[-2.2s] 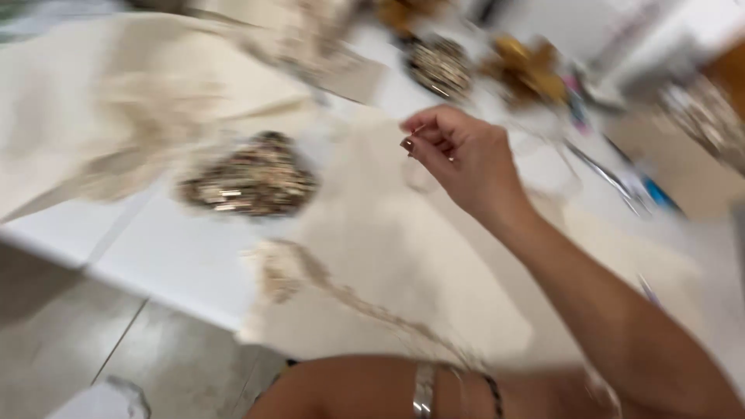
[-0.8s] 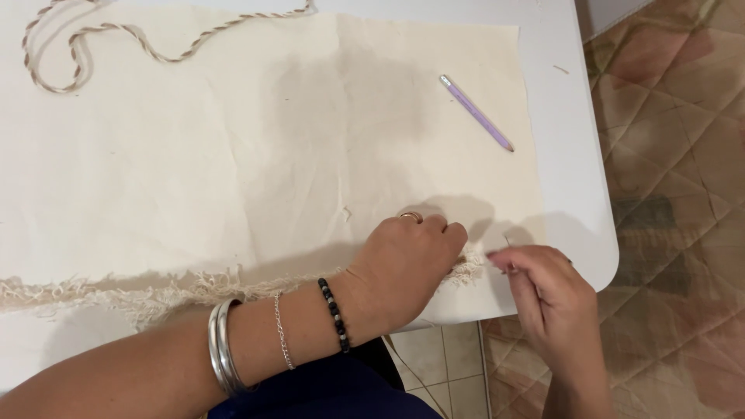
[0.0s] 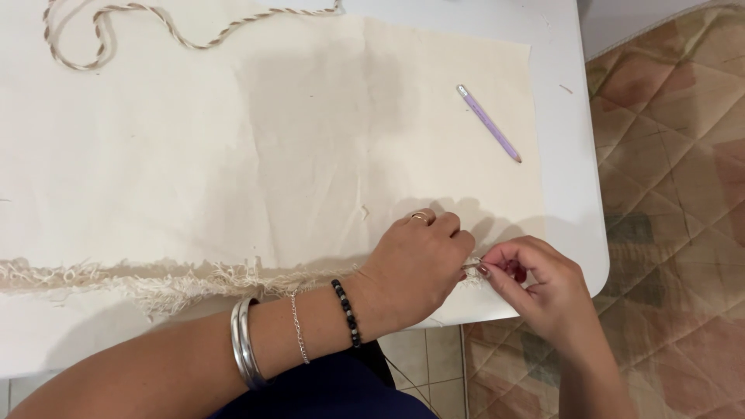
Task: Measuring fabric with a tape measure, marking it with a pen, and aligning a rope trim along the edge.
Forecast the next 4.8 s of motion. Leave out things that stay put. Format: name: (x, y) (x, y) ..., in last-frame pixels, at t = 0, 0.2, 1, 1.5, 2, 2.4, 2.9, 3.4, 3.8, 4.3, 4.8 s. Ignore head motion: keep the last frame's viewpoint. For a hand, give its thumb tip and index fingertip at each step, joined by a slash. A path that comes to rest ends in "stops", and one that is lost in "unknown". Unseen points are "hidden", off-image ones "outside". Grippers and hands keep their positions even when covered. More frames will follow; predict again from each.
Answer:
brown rope cord: (466, 269) (468, 270) (472, 268) (484, 266) (481, 261) (480, 261) (482, 260) (480, 257) (482, 260) (486, 266) (328, 337)
red-headed sewing pin: (482, 264) (484, 268) (484, 265) (488, 263) (513, 269) (489, 263) (483, 261) (476, 262) (478, 263) (490, 265) (494, 266)
left hand: (455, 266)/(454, 256) (469, 281)/(457, 274) (473, 272)/(465, 276) (469, 267)/(470, 281) (466, 263)/(465, 280) (464, 263)/(465, 279) (464, 262)/(468, 277) (467, 262)/(463, 270) (470, 263)/(467, 264) (470, 266)/(473, 272) (464, 269)/(483, 272)
right hand: (488, 271)/(486, 269) (492, 274)/(490, 273) (491, 272)/(492, 264) (500, 273)/(505, 260) (540, 288)/(536, 277) (513, 275)/(526, 281) (500, 275)/(514, 278) (486, 273)/(496, 277) (486, 272)/(499, 271) (506, 270)/(508, 268) (511, 270)/(514, 266)

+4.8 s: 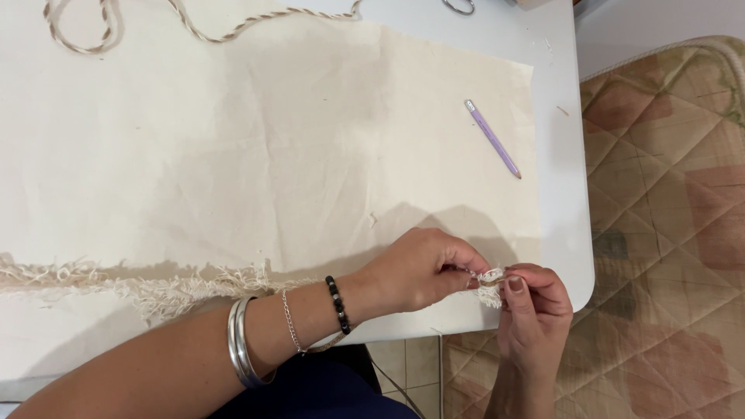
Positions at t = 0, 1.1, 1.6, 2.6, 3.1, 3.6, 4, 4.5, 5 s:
brown rope cord: (332, 342) (438, 300) (377, 331) (284, 392) (223, 298) (192, 190) (208, 190) stops
cream fringe trim: (198, 290) (196, 287) (190, 272) (224, 270) (259, 273) (240, 278) (248, 277) (260, 273) (262, 268)
red-headed sewing pin: (505, 277) (520, 286) (507, 276) hidden hidden (510, 270) stops
left hand: (472, 278)/(490, 283) (428, 327)/(450, 288) (314, 293)/(349, 270) outside (76, 336)/(100, 319) (122, 183)/(127, 176) (250, 290)/(287, 270) (251, 285)/(262, 287) (234, 280)/(249, 277)
right hand: (514, 281)/(516, 277) (519, 291)/(523, 278) (509, 280)/(513, 274) (561, 320)/(571, 322) (521, 274)/(528, 271) (339, 310)/(349, 287) (353, 297)/(348, 288) (377, 299)/(342, 285) (336, 302)/(339, 274)

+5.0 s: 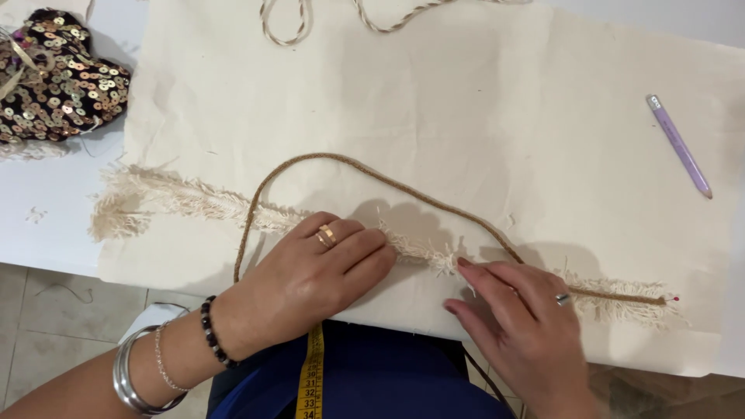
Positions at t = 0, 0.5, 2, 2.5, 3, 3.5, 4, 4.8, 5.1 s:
cream fringe trim: (396, 244) (393, 248) (421, 253) (403, 251) (375, 249) (361, 246) (361, 242) (346, 254) (347, 244)
left hand: (375, 251)/(388, 251) (374, 250)/(382, 250) (396, 265)/(402, 265) (388, 262)/(386, 270) (346, 250)/(351, 255) (335, 250)/(342, 252) (340, 245)/(354, 238) (317, 277)/(329, 265) (414, 322)/(411, 271)
right hand: (456, 291)/(465, 264) (484, 260)/(478, 244) (489, 303)/(491, 279) (462, 281)/(459, 251) (457, 291)/(449, 264) (431, 288)/(426, 264) (402, 258)/(405, 245) (436, 309)/(416, 286) (459, 300)/(438, 281)

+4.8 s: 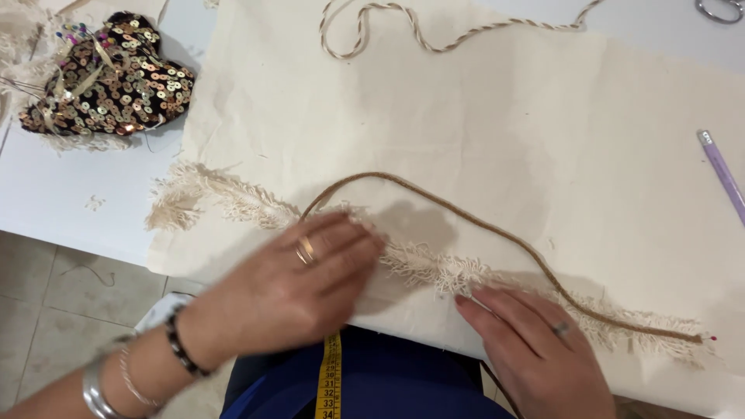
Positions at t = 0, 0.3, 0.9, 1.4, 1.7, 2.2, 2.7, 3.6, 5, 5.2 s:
brown rope cord: (396, 179) (396, 179) (396, 179) (396, 179) (396, 179) (396, 179) (399, 182) (386, 193) (394, 196) (394, 196)
cream fringe trim: (413, 262) (410, 252) (422, 250) (435, 256) (440, 256) (447, 247) (447, 247) (447, 247) (469, 253) (473, 256)
left hand: (367, 281)/(379, 270) (458, 334)/(459, 283) (472, 343)/(477, 294) (498, 353)/(500, 302) (500, 358)/(495, 308) (525, 378)/(545, 315) (510, 266)/(546, 260) (482, 275)/(509, 276) (552, 317)/(563, 316) (555, 320)/(575, 315)
right hand: (479, 324)/(461, 299) (498, 316)/(479, 295) (495, 320)/(486, 303) (523, 313)/(504, 285) (531, 316)/(516, 285) (571, 353)/(576, 328) (686, 354)/(696, 343) (659, 346)/(658, 329) (569, 342)/(577, 330) (562, 345)/(584, 329)

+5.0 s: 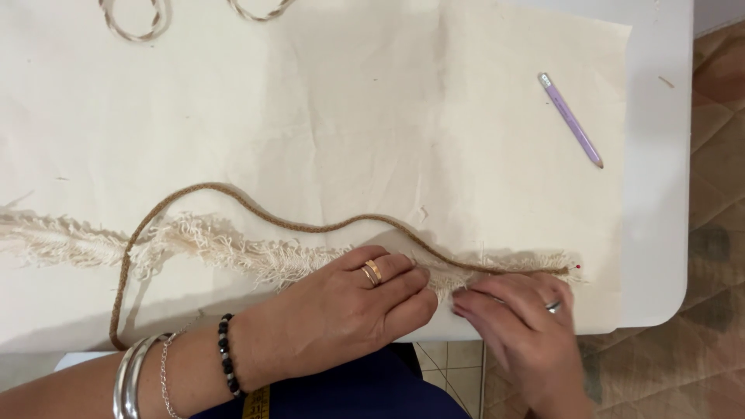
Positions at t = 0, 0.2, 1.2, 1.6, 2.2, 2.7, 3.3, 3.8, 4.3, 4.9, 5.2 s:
cream fringe trim: (279, 263) (283, 265) (297, 266) (294, 266) (301, 264) (298, 266) (295, 265) (291, 269) (274, 271) (243, 277) (219, 279)
left hand: (414, 296)/(426, 292) (419, 299)/(438, 288) (438, 303)/(450, 287) (448, 328)/(453, 280) (448, 328)/(460, 285) (443, 333)/(447, 300) (425, 324)/(421, 284) (377, 350)/(403, 330) (396, 352)/(398, 293) (322, 354)/(324, 299) (274, 345)/(278, 306)
right hand: (455, 308)/(457, 295) (449, 313)/(462, 293) (462, 318)/(481, 313) (462, 330)/(483, 315) (464, 318)/(476, 301) (457, 321)/(478, 289) (468, 340)/(481, 310) (435, 333)/(451, 298) (407, 326)/(426, 270) (373, 331)/(385, 280) (337, 325)/(343, 273)

